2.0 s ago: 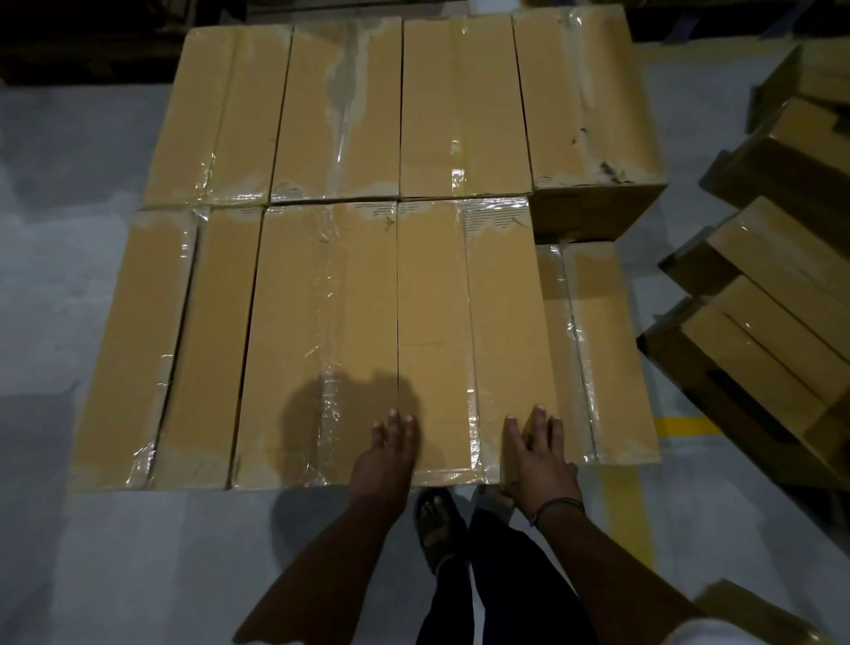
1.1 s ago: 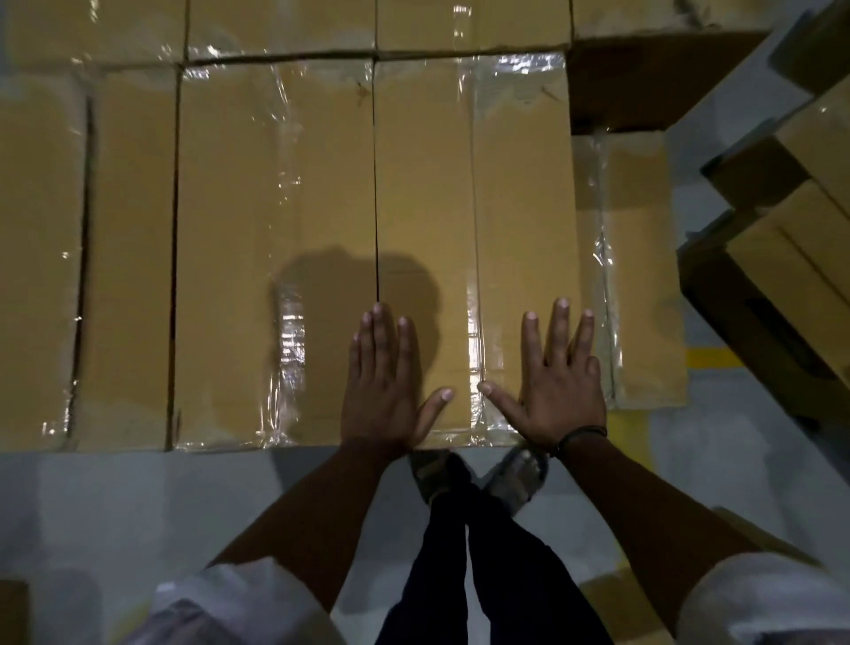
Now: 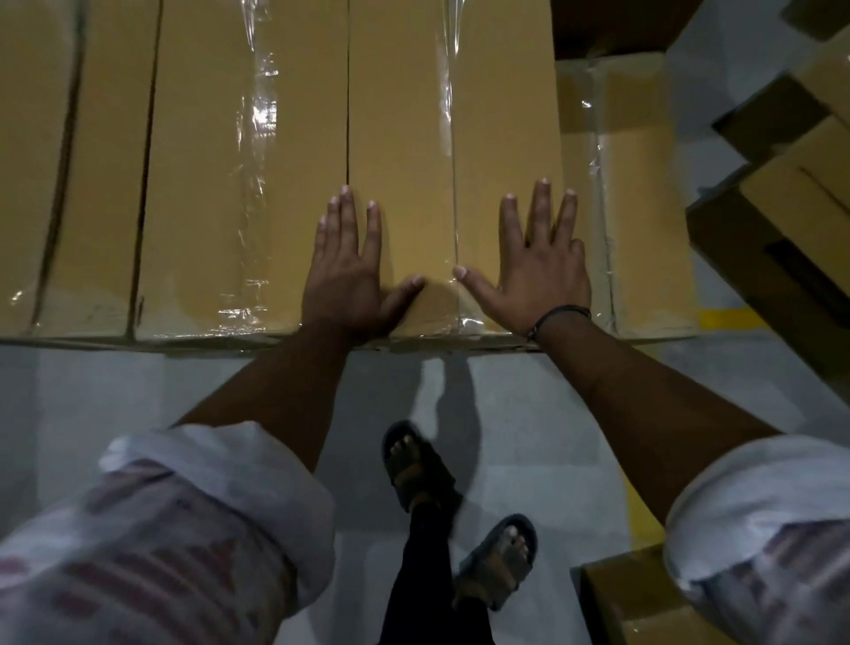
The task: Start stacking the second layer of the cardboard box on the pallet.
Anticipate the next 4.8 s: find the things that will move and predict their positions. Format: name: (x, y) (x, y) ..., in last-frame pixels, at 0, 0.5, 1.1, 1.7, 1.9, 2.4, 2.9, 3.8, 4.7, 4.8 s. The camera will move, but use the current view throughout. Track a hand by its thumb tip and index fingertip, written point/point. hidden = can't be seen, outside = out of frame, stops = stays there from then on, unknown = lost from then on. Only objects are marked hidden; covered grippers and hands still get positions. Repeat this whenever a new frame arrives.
left hand: (419, 271)/(366, 204) (417, 272)/(367, 203) (415, 268)/(372, 202) (419, 268)/(370, 200) (441, 258)/(371, 198) outside/(772, 531) outside outside outside outside
right hand: (462, 264)/(520, 197) (561, 222)/(633, 209) (560, 227)/(551, 249) (555, 233)/(587, 235) (589, 298)/(617, 272) outside outside outside outside outside

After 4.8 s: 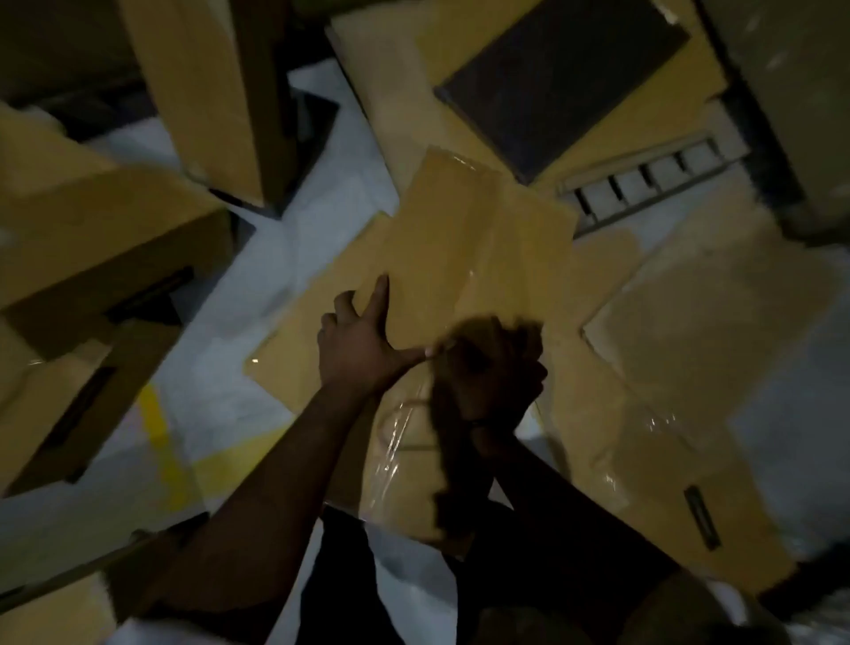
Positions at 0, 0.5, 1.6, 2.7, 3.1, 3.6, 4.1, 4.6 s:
long brown cardboard box with clear tape: (452, 343) (2, 532) outside outside outside outside outside outside
left hand: (436, 347)/(380, 273) outside outside outside outside outside outside outside
right hand: (458, 341)/(492, 321) outside/(2, 433) outside outside outside outside outside outside

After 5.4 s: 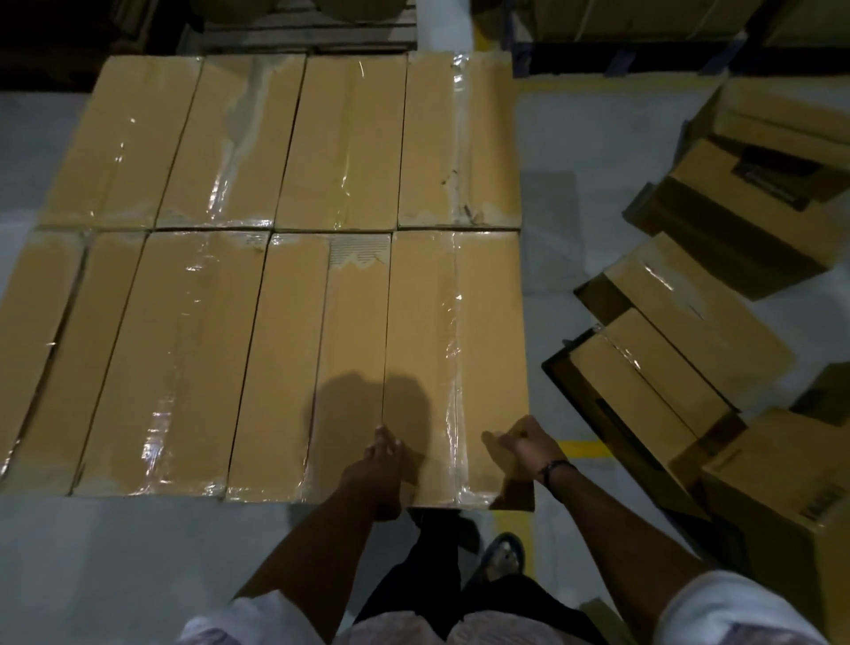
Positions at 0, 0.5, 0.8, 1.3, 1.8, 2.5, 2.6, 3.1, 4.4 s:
long brown cardboard box with clear tape: (457, 362) (458, 362) (458, 361) (458, 356) (457, 350) (455, 360) (456, 363) (487, 349) (487, 349)
left hand: (391, 498)/(398, 433) (406, 413)/(395, 388) (412, 338)/(399, 304) (420, 246)/(404, 218) (419, 244)/(401, 227) (430, 438)/(412, 397) (420, 441)/(404, 398) (485, 464)/(468, 415) outside
right hand: (489, 434)/(512, 430) (484, 392)/(508, 369) (494, 340)/(508, 314) (482, 230)/(512, 209) (490, 233)/(510, 211) (454, 420)/(479, 386) (455, 422)/(478, 384) (520, 460)/(554, 412) outside

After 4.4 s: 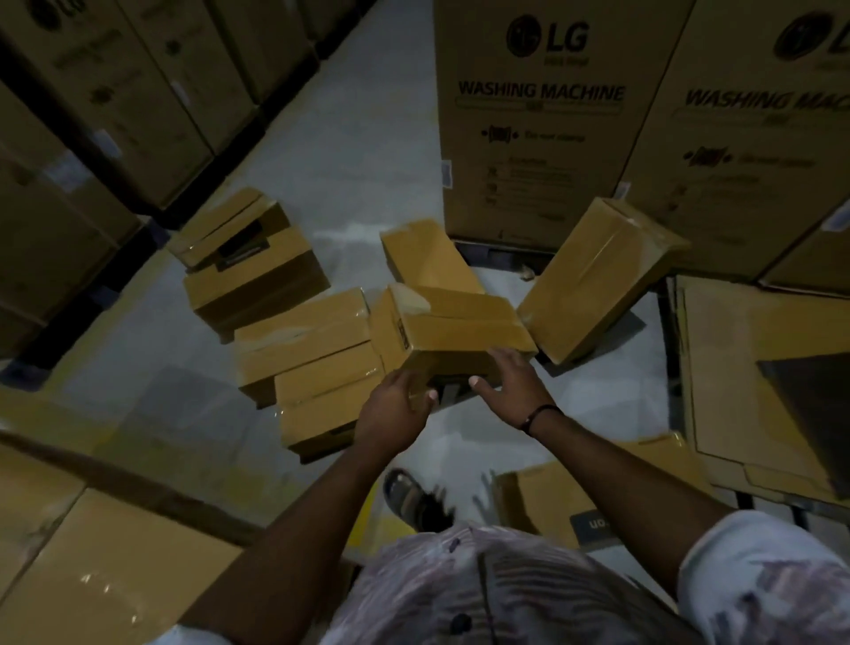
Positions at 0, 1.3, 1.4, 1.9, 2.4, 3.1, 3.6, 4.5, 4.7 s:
brown cardboard box with torn corrugated patch: (452, 335) (448, 377) (448, 380) (424, 378) (354, 377) (218, 551) outside outside outside

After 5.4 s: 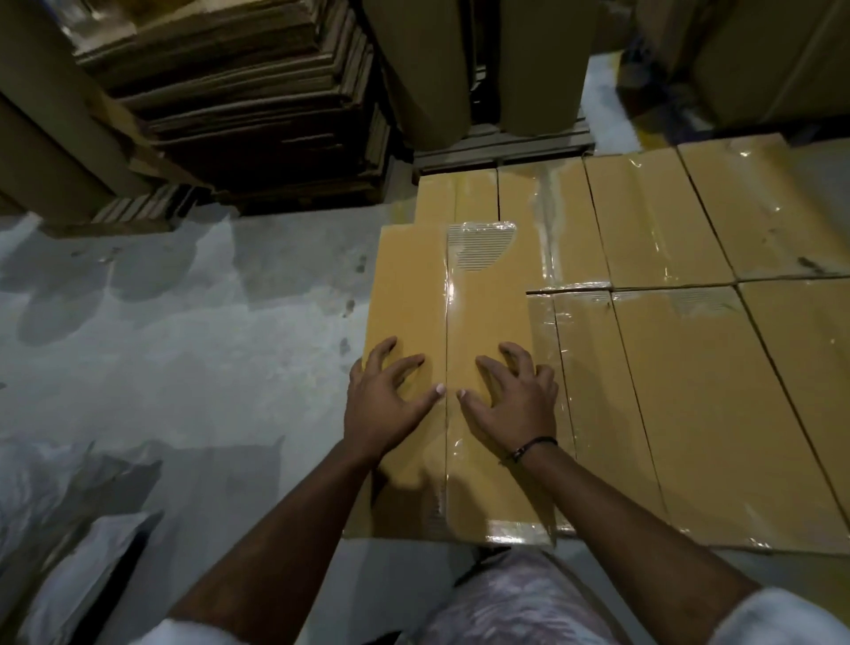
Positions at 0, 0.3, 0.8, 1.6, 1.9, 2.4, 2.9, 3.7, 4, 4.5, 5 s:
brown cardboard box with torn corrugated patch: (449, 379) (426, 385) (408, 405) (413, 402) (413, 402) (416, 402) (410, 403) (401, 388) (409, 375) (411, 354) (409, 339)
left hand: (443, 384)/(418, 355) (418, 452)/(383, 401) (365, 542)/(353, 462) (351, 504)/(353, 455) (347, 499)/(352, 453) (353, 508)/(355, 464) (330, 501)/(344, 463) (332, 442)/(339, 412) (345, 406)/(346, 382) (355, 352)/(358, 334) (367, 336)/(373, 330)
right hand: (463, 392)/(479, 362) (462, 433)/(483, 394) (433, 522)/(475, 472) (450, 508)/(477, 468) (448, 507)/(474, 470) (454, 521)/(475, 486) (427, 515)/(448, 480) (374, 456)/(393, 417) (375, 411)/(395, 377) (360, 366)/(393, 325) (351, 369)/(395, 318)

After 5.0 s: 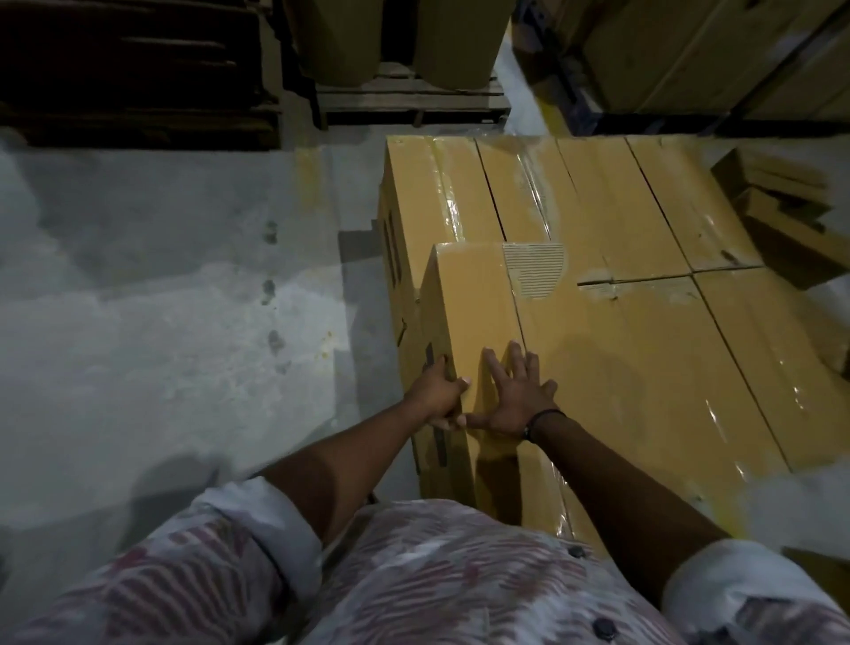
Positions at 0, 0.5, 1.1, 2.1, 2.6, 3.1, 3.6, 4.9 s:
brown cardboard box with torn corrugated patch: (529, 379) (528, 377) (552, 402) (572, 440) (594, 472) (593, 471) (601, 477) hidden
left hand: (470, 379)/(454, 363) (468, 382)/(448, 368) (492, 460)/(474, 442) (503, 575)/(477, 529) (524, 613)/(501, 553) (530, 611)/(501, 557) (555, 639)/(542, 575) outside
right hand: (462, 422)/(490, 349) (466, 425)/(489, 356) (559, 487)/(557, 425) (614, 536)/(623, 476) (621, 587)/(632, 503) (628, 577)/(632, 515) (641, 594)/(633, 557) outside

